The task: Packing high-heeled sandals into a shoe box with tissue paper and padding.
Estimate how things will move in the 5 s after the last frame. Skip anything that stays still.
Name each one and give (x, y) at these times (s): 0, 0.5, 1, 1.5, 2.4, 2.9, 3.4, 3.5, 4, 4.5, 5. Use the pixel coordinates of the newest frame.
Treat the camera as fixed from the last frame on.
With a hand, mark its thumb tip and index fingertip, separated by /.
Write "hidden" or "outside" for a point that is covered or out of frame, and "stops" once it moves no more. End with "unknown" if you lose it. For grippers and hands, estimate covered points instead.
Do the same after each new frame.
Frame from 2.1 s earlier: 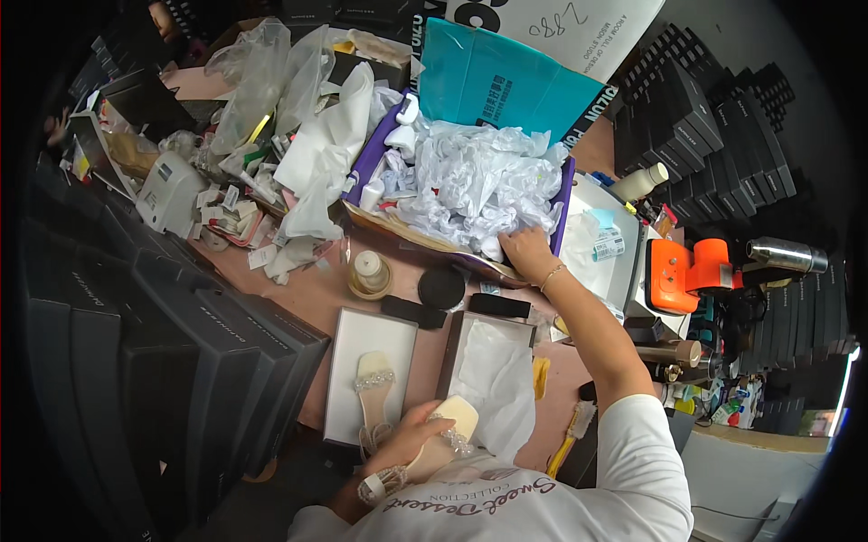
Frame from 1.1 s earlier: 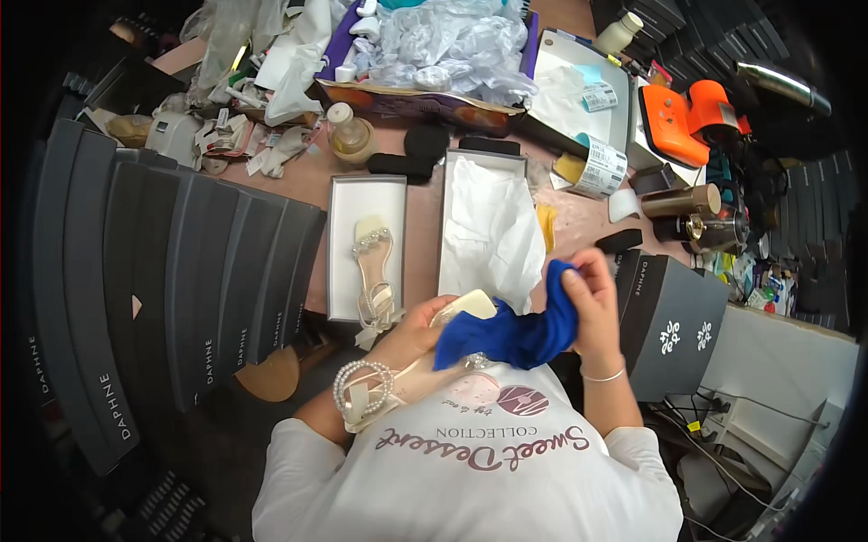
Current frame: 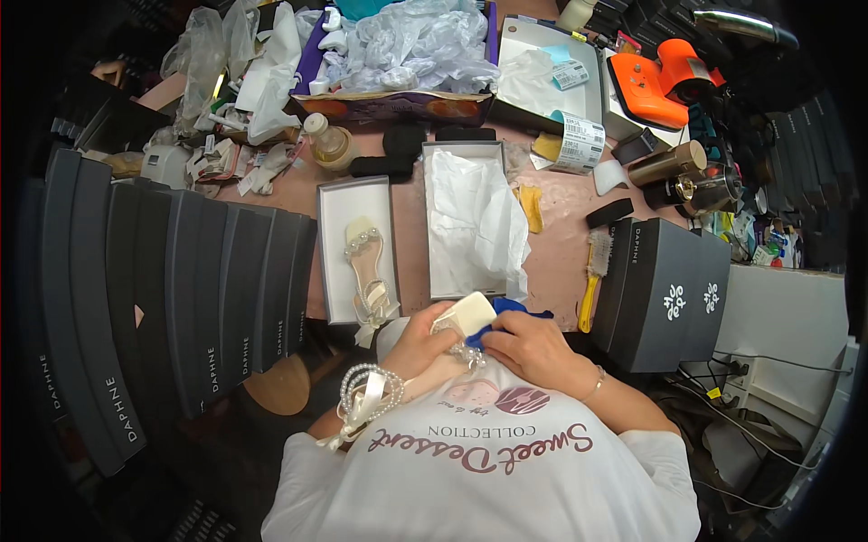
cream high-heeled sandal with pearl straps: (431, 366) (433, 363) (433, 366) (433, 350) (429, 352) (419, 342) (402, 234) stops
cream high-heeled sandal with pearl straps: (366, 274) (366, 274) (366, 274) (366, 274) (366, 274) (366, 274) (366, 274) (367, 273) (415, 327) (419, 357) (421, 362)
blue cloth: (505, 312) (488, 318) (460, 298) (507, 273) (488, 299) (456, 253) (506, 274) (492, 278) (484, 276) (519, 303) (503, 291)
left hand: (460, 332)/(468, 310) (456, 337)/(466, 310) (456, 335)/(465, 310) (450, 320)/(457, 298) (449, 322)/(458, 311) (453, 298)/(460, 289) (352, 276)/(343, 274) (361, 279)/(365, 280) (402, 338)/(413, 316) (455, 327)/(462, 305) (458, 342)/(464, 322)
right hand: (482, 335)/(475, 321) (486, 338)/(482, 326) (474, 321)/(470, 311) (517, 261)/(515, 251) (482, 328)/(478, 316) (469, 275)/(468, 265) (504, 272)/(505, 262) (490, 279)/(490, 268) (472, 273)/(468, 268) (533, 298)/(527, 281) (493, 341)/(484, 327)

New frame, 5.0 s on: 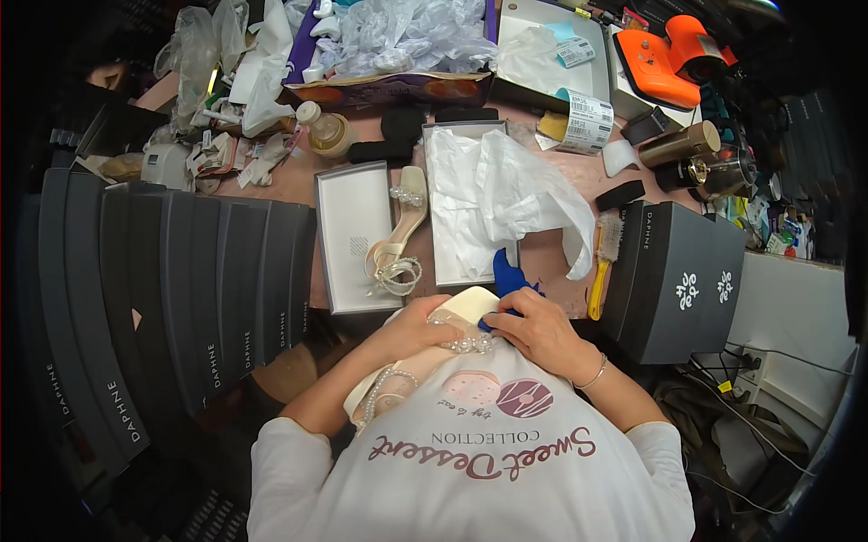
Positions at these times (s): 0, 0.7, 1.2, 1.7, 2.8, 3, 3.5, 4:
cream high-heeled sandal with pearl straps: (423, 355) (426, 361) (427, 355) (421, 359) (410, 333) (411, 332) (387, 318) (381, 254)
blue cloth: (507, 282) (518, 273) (499, 272) (516, 282) (519, 285) (519, 284) (512, 284) (452, 298)
left hand: (461, 334)/(468, 313) (465, 343)/(475, 320) (463, 335)/(469, 318) (462, 341)/(468, 310) (411, 272)/(442, 273) (405, 271)/(436, 272) (385, 295)/(410, 274) (371, 227)/(398, 200)
right hand: (496, 334)/(487, 320) (505, 331)/(493, 320) (504, 292)/(499, 274) (508, 340)/(497, 328) (530, 291)/(529, 278) (522, 302)/(521, 290) (511, 308)/(510, 292) (438, 369)/(419, 350)

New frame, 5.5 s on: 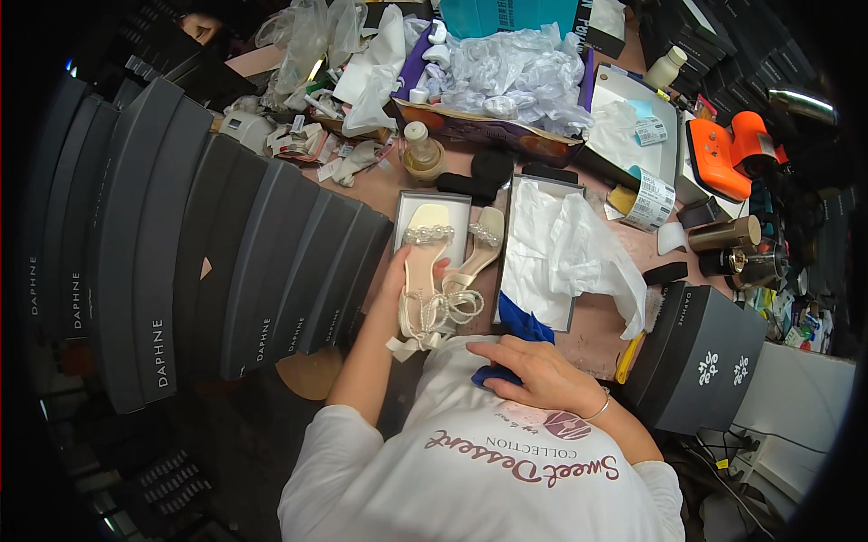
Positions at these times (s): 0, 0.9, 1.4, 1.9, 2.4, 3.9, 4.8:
cream high-heeled sandal with pearl straps: (475, 260) (481, 262) (484, 270) (516, 313) (493, 280) (552, 288) (535, 277)
cream high-heeled sandal with pearl straps: (422, 271) (416, 274) (416, 274) (416, 274) (416, 274) (436, 279) (485, 264)
blue cloth: (518, 329) (534, 322) (542, 322) (542, 273) (641, 239) (561, 131) (561, 131)
left hand: (412, 247)/(436, 248) (487, 286)/(465, 262) (488, 294)/(485, 284) (486, 350)/(490, 321) (477, 300)/(488, 292) (431, 285)/(439, 284) (469, 277)/(480, 258)
right hand: (492, 384)/(475, 348) (536, 347)/(533, 327) (544, 335)/(544, 322) (544, 283)/(550, 276) (672, 171)/(670, 165) (564, 309)/(556, 304) (548, 300)/(544, 281)

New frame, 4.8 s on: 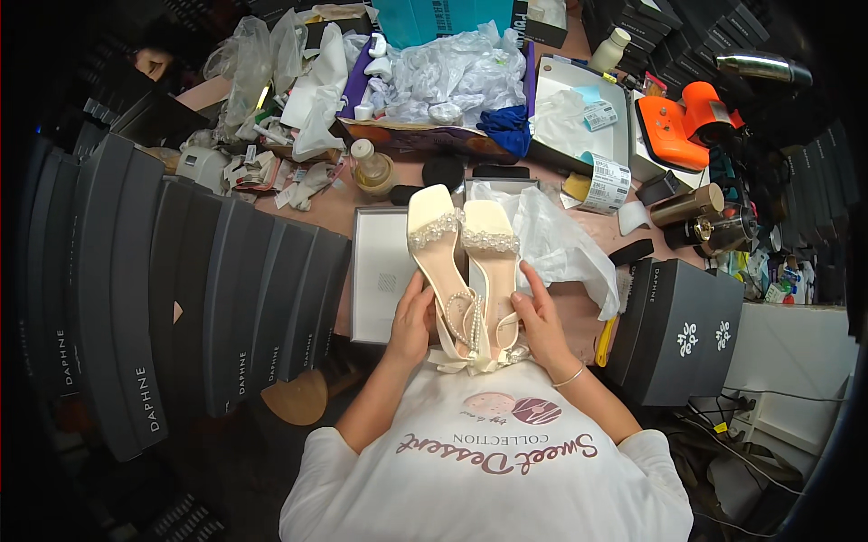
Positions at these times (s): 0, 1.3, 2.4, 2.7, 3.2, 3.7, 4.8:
cream high-heeled sandal with pearl straps: (494, 278) (513, 275) (513, 275) (513, 275) (513, 275) (513, 275) (506, 272)
cream high-heeled sandal with pearl straps: (445, 271) (460, 303) (460, 293) (459, 293) (429, 275) (421, 273) (378, 289)
left hand: (431, 285)/(440, 265) (440, 290)/(449, 281) (430, 275)/(463, 272) (431, 274)/(464, 272) (410, 256)/(438, 254) (405, 241)/(442, 238) (381, 253)/(419, 234)
right hand: (513, 298)/(507, 279) (511, 335)/(505, 316) (500, 349)/(484, 324) (506, 354)/(494, 331) (458, 391)/(439, 368) (453, 402)/(431, 384) (516, 332)/(518, 305)

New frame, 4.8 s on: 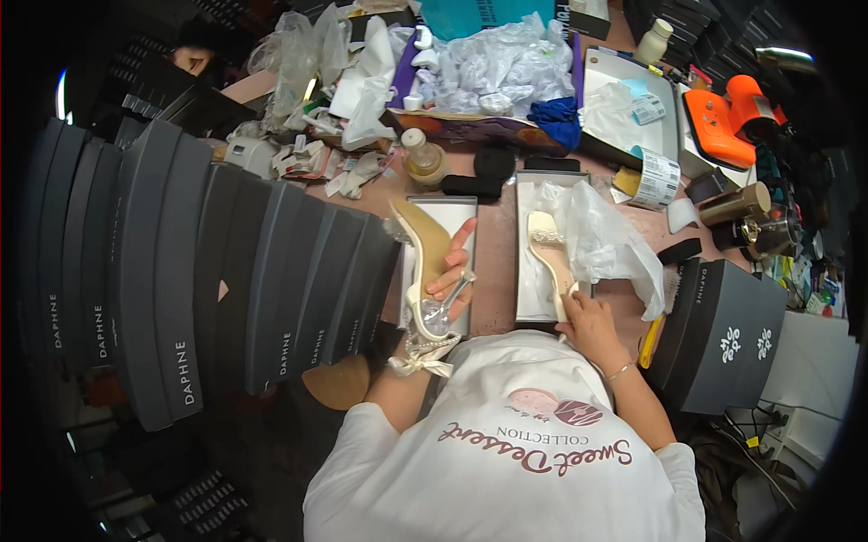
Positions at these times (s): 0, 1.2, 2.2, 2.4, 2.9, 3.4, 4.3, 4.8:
cream high-heeled sandal with pearl straps: (553, 264) (534, 296) (459, 275) (456, 278) (450, 268) (460, 254) (562, 277) (562, 277)
cream high-heeled sandal with pearl straps: (426, 278) (420, 248) stops
smooth white tissue sheet: (610, 241) (610, 241) (641, 254) (628, 212) (555, 235) (555, 243) (556, 205) (556, 205)
left hand: (429, 242)/(468, 224) (512, 271)/(475, 224) (466, 249)/(504, 231) (468, 248)/(508, 233) (465, 251)/(487, 231) (469, 248)/(490, 237) (511, 262)/(510, 245) (505, 249)/(502, 233)
right hand: (562, 326)/(565, 298) (604, 307)/(576, 309) (638, 280)/(638, 281) (619, 249)/(618, 247) (546, 294)/(545, 275) (517, 300)/(518, 279) (578, 234)/(576, 225) (484, 72)/(478, 67)

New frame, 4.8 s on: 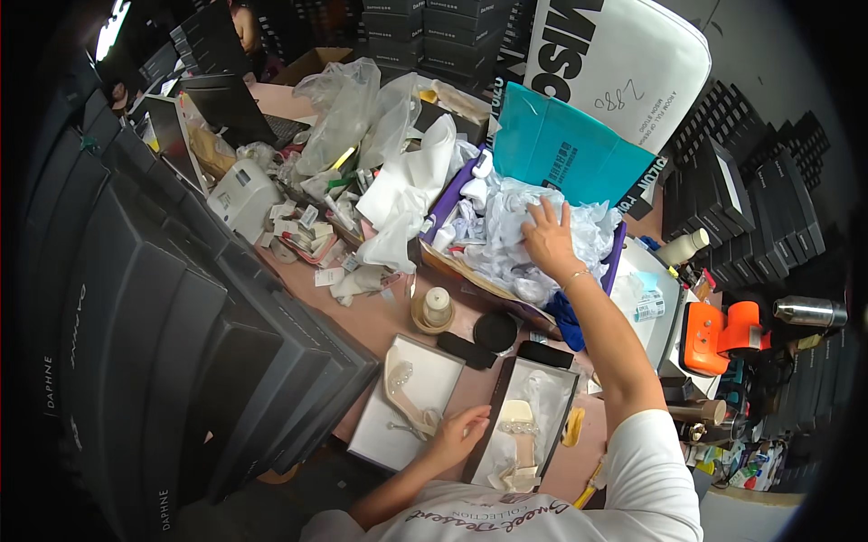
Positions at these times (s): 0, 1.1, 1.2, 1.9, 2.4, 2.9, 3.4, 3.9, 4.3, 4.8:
crumpled white tissue paper: (536, 230) (514, 416) (526, 419) (493, 427) (395, 420) (440, 404) (469, 382) (471, 417) (498, 441) (529, 439)
left hand: (484, 425)/(486, 407) (474, 433)/(489, 436) (474, 434)/(492, 445) (443, 445)/(456, 442) (358, 426)/(382, 409) (417, 410)/(426, 408) (439, 408)/(435, 381) (474, 439)/(475, 422) (463, 445)/(470, 426) (481, 482)/(493, 442)
right hand: (530, 237)/(526, 228) (525, 446)/(541, 408) (505, 443)/(548, 408) (537, 421)/(535, 414) (473, 426)/(470, 421) (505, 320)/(512, 309) (550, 274)/(549, 258) (477, 477)/(476, 453) (549, 430)/(547, 422) (538, 431)/(542, 414)

